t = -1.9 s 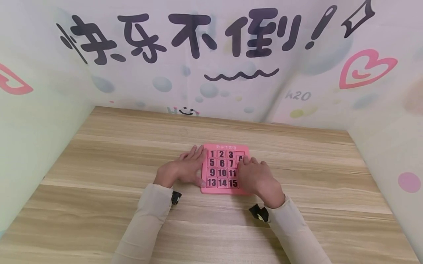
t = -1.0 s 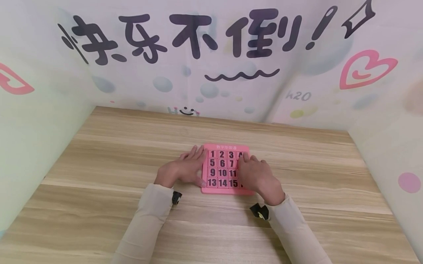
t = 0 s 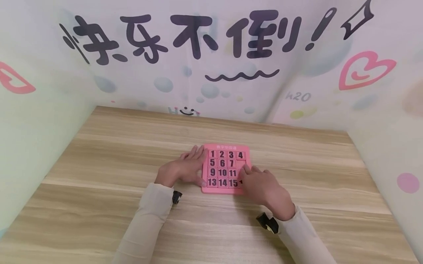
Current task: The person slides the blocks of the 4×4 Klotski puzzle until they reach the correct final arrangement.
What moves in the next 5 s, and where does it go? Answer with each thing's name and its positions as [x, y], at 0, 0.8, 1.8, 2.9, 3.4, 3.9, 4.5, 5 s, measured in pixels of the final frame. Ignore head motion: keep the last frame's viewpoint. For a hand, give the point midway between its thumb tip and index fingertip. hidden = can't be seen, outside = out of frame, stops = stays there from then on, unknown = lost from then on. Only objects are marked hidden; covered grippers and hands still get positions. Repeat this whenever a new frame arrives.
pink number 8 tile: hidden [242, 173] [242, 166] stops
right hand: [240, 175] [241, 181] [240, 175] [238, 172] [243, 187] [246, 193] [245, 194] [242, 185]

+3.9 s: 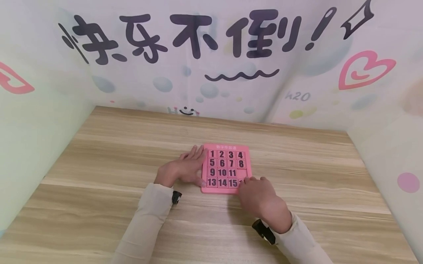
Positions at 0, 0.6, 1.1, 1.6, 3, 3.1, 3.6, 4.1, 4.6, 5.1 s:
pink number 12 tile: [243, 183] [242, 183] [242, 177] stops
right hand: [246, 193] [245, 194] [242, 185] [240, 179] [236, 191] stops

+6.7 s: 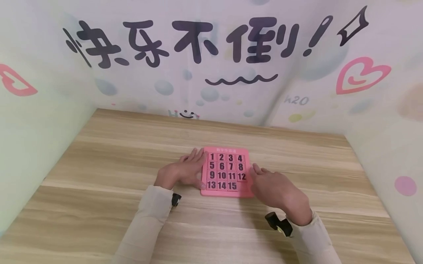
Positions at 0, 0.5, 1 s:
right hand: [251, 175] [254, 174] [259, 172]

